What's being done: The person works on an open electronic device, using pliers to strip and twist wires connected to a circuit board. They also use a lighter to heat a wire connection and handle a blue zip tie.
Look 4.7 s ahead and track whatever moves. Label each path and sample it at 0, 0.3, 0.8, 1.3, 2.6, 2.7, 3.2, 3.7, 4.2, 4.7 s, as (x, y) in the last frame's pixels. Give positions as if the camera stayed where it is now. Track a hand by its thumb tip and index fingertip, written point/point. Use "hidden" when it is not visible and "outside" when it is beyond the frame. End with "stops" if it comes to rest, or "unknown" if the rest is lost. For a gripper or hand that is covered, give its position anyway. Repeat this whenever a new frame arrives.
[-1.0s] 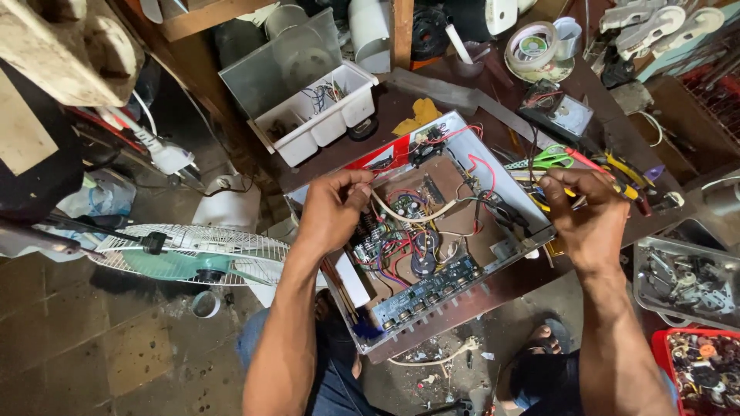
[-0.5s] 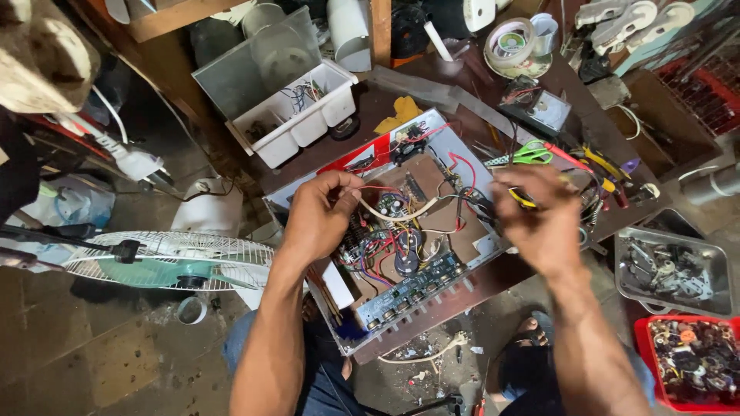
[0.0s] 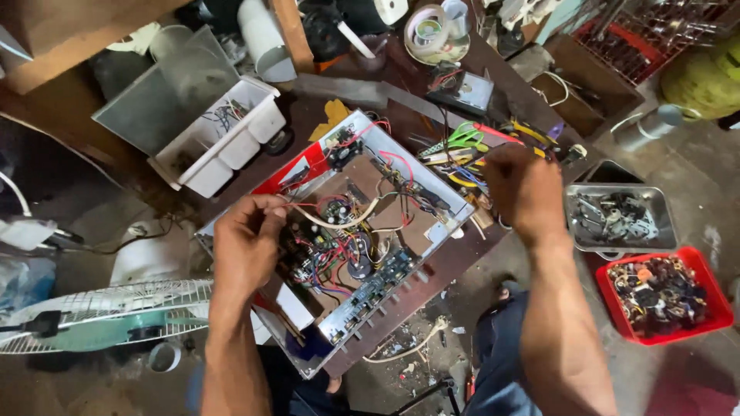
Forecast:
yellow lighter: hidden hidden (497, 153) (357, 212) (347, 214) (350, 211) (347, 218) (343, 219) (329, 214) (335, 198)
thin red wire: (296, 206) (302, 202) (297, 203) (303, 200) (314, 209) (315, 210) (319, 214) (319, 212) (312, 203) (305, 196)
left hand: (282, 212)/(286, 204) (288, 213)/(288, 204) (288, 213)/(290, 210) (296, 212)/(296, 206) (313, 215)/(312, 213) (312, 215)/(310, 214) (315, 218)/(317, 214) (321, 226)/(324, 233) (314, 232)/(311, 239) (295, 211)/(298, 213)
right hand: (485, 169)/(482, 166) (480, 214)/(479, 204) (480, 167)/(495, 174) (352, 220)/(346, 189) (331, 214)/(321, 213) (333, 214)/(325, 215) (333, 217)/(323, 208) (329, 218)/(342, 213) (331, 222)/(336, 210) (328, 215)/(324, 189)

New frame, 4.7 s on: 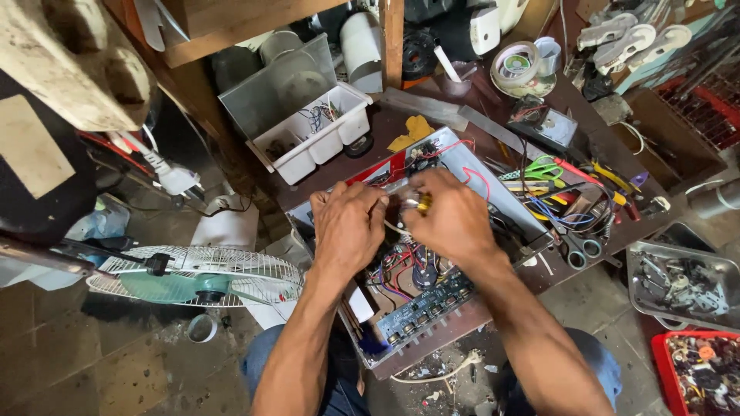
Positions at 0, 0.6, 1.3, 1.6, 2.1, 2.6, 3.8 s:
yellow lighter: (419, 201) (400, 208) (393, 205) (394, 205) (427, 192) (429, 188) (421, 202)
left hand: (382, 205)/(382, 208) (384, 211)/(385, 217) (376, 214)/(386, 209) (378, 212)/(386, 212) (379, 202)/(380, 207) (385, 201)/(389, 200) (384, 194)/(387, 190)
right hand: (410, 215)/(410, 191) (401, 210)/(405, 202) (397, 218)/(408, 213) (399, 218)/(408, 214) (413, 198)/(405, 174) (418, 190)/(416, 180) (411, 214)/(410, 192)

